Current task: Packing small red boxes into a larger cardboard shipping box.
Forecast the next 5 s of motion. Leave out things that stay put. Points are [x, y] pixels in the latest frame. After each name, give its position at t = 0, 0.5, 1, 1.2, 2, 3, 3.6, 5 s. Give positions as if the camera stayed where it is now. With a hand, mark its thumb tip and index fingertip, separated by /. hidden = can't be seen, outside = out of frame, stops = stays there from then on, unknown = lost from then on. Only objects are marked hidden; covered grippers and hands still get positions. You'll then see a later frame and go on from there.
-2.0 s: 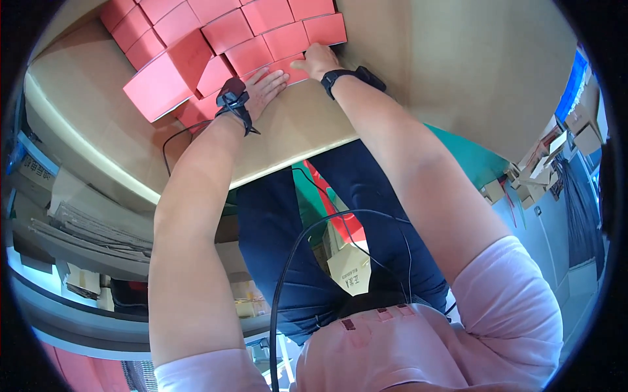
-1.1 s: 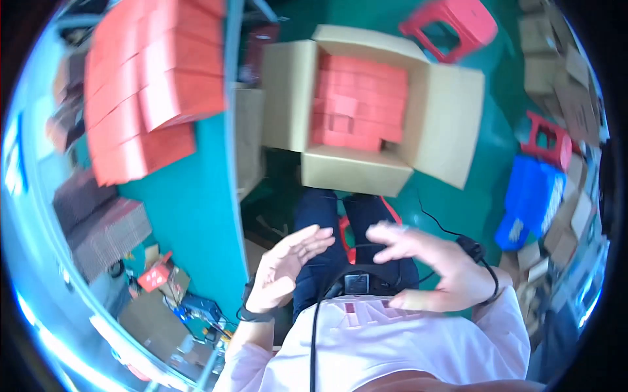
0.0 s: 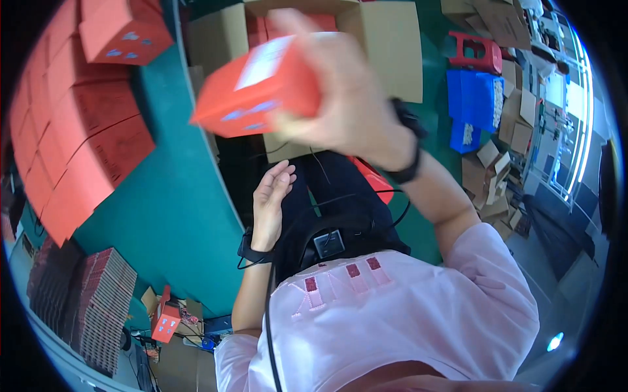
small red box: [273, 65] [273, 65] [273, 65] [273, 65] [273, 65] [273, 65] [289, 66] hidden
small red box: [259, 88] [339, 88] [334, 86] [325, 86] [330, 99] [329, 87] stops
left hand: [284, 176]/[288, 163] [313, 100]/[302, 96] [313, 99]/[313, 101] [314, 100]/[317, 104] [331, 100]/[325, 104] [318, 106]/[314, 106] [295, 215]/[283, 208] unknown
right hand: [285, 106]/[284, 24] [343, 89]/[355, 74] [327, 78]/[339, 71] [322, 80]/[334, 69] [339, 99]/[338, 93] [308, 97]/[310, 88] [300, 75]/[304, 54] unknown

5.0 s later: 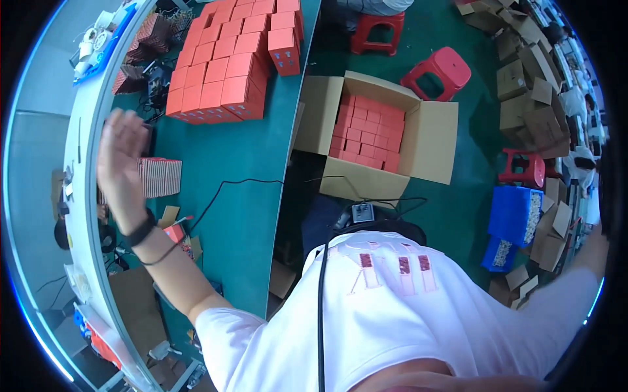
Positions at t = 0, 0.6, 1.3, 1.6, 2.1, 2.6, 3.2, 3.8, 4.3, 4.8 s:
small red box: [284, 50] [269, 75] [270, 88] hidden hidden hidden hidden hidden hidden hidden
row of five red boxes: [287, 20] [278, 26] [283, 37] [282, 40] [277, 49] [331, 54] [394, 107] [379, 100] [375, 103] [370, 103]
left hand: [105, 141]/[121, 121] [260, 93]/[278, 106] [260, 77]/[259, 85] [262, 75]/[261, 85] [254, 80]/[258, 90] [276, 83]/[276, 93] [357, 88]/[350, 91] [348, 88]/[338, 89] [348, 99]/[333, 89] [344, 91]/[342, 100]
right hand: [326, 84]/outside [273, 71]/[255, 66] outside outside [294, 3]/[297, 2] [374, 20]/[374, 26] [436, 117]/[436, 121] [417, 107]/[418, 110] [406, 117]/[410, 122] [401, 106]/[396, 109]

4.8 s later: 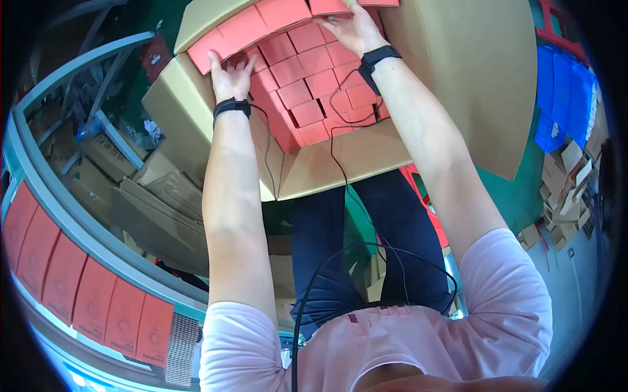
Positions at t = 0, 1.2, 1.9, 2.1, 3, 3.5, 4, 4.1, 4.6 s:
row of five red boxes: [94, 299] [86, 295] [93, 284] [92, 271] [134, 309] [160, 333] [334, 324] [336, 207] [313, 45]
left hand: [216, 44]/[233, 44] [168, 339]/[175, 306] [160, 339]/[167, 304] [156, 337]/[165, 302] [183, 341]/[189, 319] [191, 344]/[193, 324] [204, 269]/[205, 230] [207, 201]/[211, 171] [229, 79]/[220, 74]

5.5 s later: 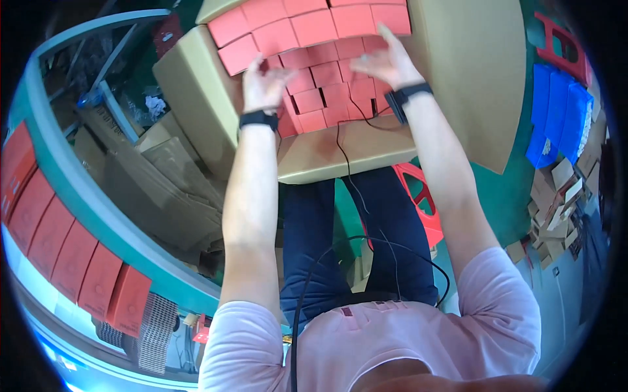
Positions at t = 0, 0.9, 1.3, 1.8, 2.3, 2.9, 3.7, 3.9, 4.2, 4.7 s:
row of five red boxes: [75, 261] [62, 258] [71, 219] [78, 221] [79, 224] [134, 284] [331, 94] [323, 71] [319, 60] [328, 57]
left hand: [259, 54]/[270, 59] [147, 328]/[159, 294] [128, 310]/[141, 272] [130, 316]/[143, 279] [128, 317]/[138, 282] [158, 333]/[159, 309] [228, 117]/[236, 108] [238, 96]/[240, 92] [260, 88]/[242, 80] [273, 80]/[278, 80]

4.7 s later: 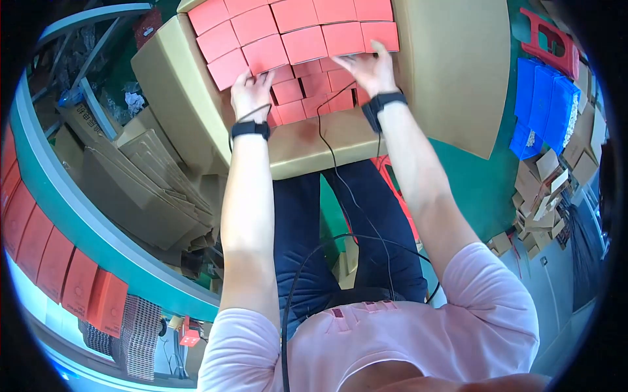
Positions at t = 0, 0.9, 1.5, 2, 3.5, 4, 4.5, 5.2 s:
row of five red boxes: [56, 265] [56, 265] [50, 248] [51, 253] [181, 312] [334, 201] [311, 81] [312, 75]
left hand: [248, 69]/[254, 69] outside/[109, 355] [103, 314]/[104, 280] [102, 318]/[104, 283] [150, 327]/[148, 300] [199, 202]/[217, 177] [240, 100]/[235, 92] [325, 125]/[305, 109]

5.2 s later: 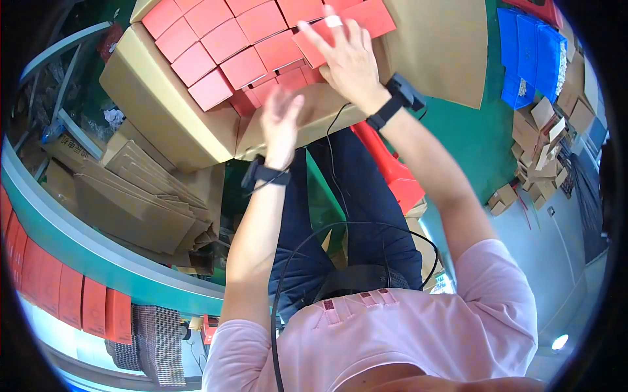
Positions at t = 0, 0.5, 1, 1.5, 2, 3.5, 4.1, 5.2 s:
row of five red boxes: [280, 51] [273, 53] [273, 53] [273, 53] [269, 53] [189, 166] [189, 166] hidden
row of five red boxes: [71, 297] [71, 297] [71, 297] [71, 297] [71, 297] [67, 297] [64, 271] [205, 348]
small red box: [368, 20] [389, 61] [352, 37] [356, 43] [351, 41] [229, 185] [229, 185] hidden
small red box: [318, 43] [340, 31] [312, 39] [313, 44] [309, 39] [209, 171] [209, 171] hidden
left hand: [300, 98]/[279, 86] [335, 23]/[340, 30] [296, 46]/[303, 44] [313, 57]/[296, 56] [281, 52]/[282, 43] [129, 332]/[129, 308] [119, 330]/[116, 300] [188, 356]/[182, 329]
right hand: [327, 63]/[305, 23] [420, 84]/[429, 35] [370, 53]/[365, 12] [374, 59]/[373, 22] [354, 44]/[341, 63] unknown

